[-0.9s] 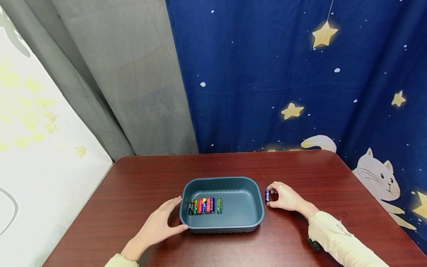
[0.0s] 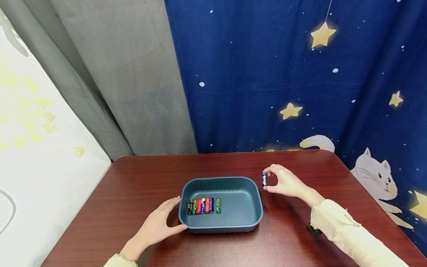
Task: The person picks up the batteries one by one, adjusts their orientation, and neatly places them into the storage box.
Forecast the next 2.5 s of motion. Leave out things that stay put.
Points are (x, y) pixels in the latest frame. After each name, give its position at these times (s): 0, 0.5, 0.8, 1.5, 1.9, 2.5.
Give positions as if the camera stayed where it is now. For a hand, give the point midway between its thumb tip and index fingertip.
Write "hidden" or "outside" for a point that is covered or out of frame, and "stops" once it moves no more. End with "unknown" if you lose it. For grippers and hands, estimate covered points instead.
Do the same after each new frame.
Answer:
blue and white battery: (264, 179) (252, 182) (244, 185) (231, 196) (225, 202) (221, 206)
right hand: (261, 182) (248, 185) (240, 187) (227, 198) (220, 203) (217, 208)

